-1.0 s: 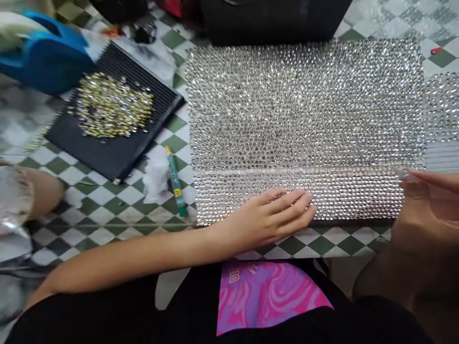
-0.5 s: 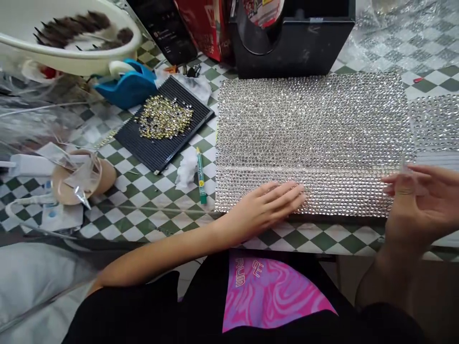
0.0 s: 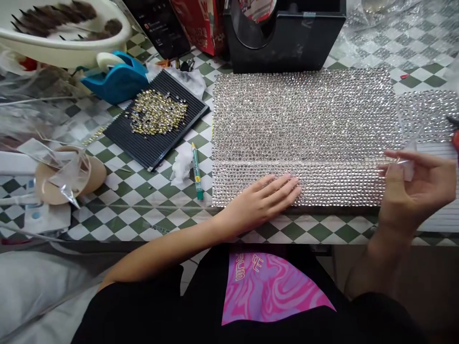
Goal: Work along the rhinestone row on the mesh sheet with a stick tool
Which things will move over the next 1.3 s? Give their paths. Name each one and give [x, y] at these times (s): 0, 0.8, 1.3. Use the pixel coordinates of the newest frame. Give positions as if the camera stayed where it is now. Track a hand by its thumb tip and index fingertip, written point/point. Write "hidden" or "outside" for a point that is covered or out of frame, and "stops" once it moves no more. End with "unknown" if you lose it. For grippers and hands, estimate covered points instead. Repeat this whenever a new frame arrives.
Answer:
right hand: [383, 167]/[398, 153] [390, 170]/[403, 145] [395, 165]/[411, 154]

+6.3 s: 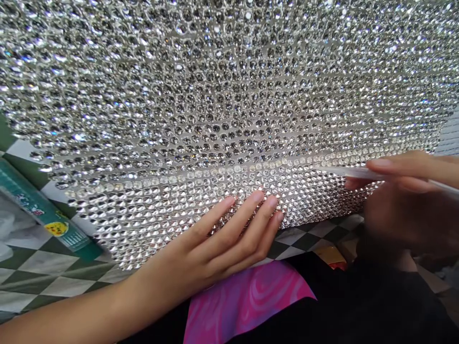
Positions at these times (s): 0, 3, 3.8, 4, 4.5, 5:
white flat stick tool: hidden [388, 189] [371, 163] [374, 160] [391, 165] [402, 169]
left hand: [240, 236]/[274, 219] [248, 245]/[279, 220] [248, 238]/[267, 224] [247, 238]/[266, 223] [250, 243]/[267, 225] [252, 245]/[265, 234]

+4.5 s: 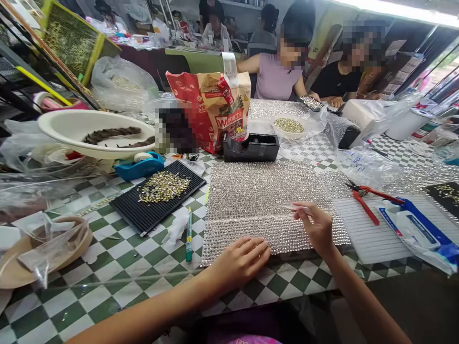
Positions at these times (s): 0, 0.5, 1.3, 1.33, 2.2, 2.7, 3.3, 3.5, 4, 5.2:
white flat stick tool: [297, 208] [305, 211] [298, 211] [298, 212] [295, 215] [295, 213] [291, 216] [291, 215] [295, 216] [287, 219]
left hand: [261, 261]/[270, 252] [263, 265]/[270, 258] [263, 266]/[268, 264] [263, 266]/[268, 264] [267, 265]/[270, 266] [266, 268]/[270, 267] [266, 268]/[265, 272] [266, 268]/[265, 272] [268, 273]/[269, 272] [199, 222]/[207, 206]
right hand: [298, 210]/[291, 206] [300, 208]/[296, 206] [292, 212]/[291, 208] [292, 212]/[290, 209] [290, 217]/[288, 214] [288, 214]/[286, 212] [285, 217]/[284, 215] [285, 217]/[283, 215] [288, 215]/[286, 214] [284, 219]/[279, 216]

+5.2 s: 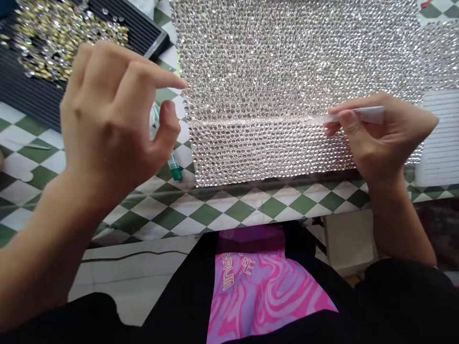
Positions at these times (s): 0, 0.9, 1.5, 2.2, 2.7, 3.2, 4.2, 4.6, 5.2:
white flat stick tool: [348, 117] [348, 115] [348, 113] [350, 110] [354, 112] [360, 103] [338, 115] [331, 119] [329, 116]
left hand: [165, 116]/[174, 83] [167, 111]/[182, 85] [171, 117]/[189, 92] [156, 116]/[186, 93] unknown
right hand: [336, 118]/[332, 109] [336, 116]/[333, 105] [333, 120]/[331, 106] [338, 110]/[333, 106] [341, 107]/[336, 106] [343, 102]/[336, 99] unknown

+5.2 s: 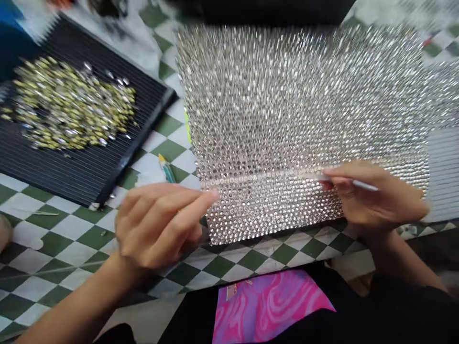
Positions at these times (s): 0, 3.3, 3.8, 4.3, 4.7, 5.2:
crumpled white tissue: [149, 172] [149, 172] [149, 172] [149, 172] [149, 172] [223, 211]
right hand: [329, 180]/[325, 175] [331, 177]/[338, 162] [325, 184]/[331, 171] [323, 184]/[323, 175] [330, 182]/[336, 169] [322, 183]/[318, 179]

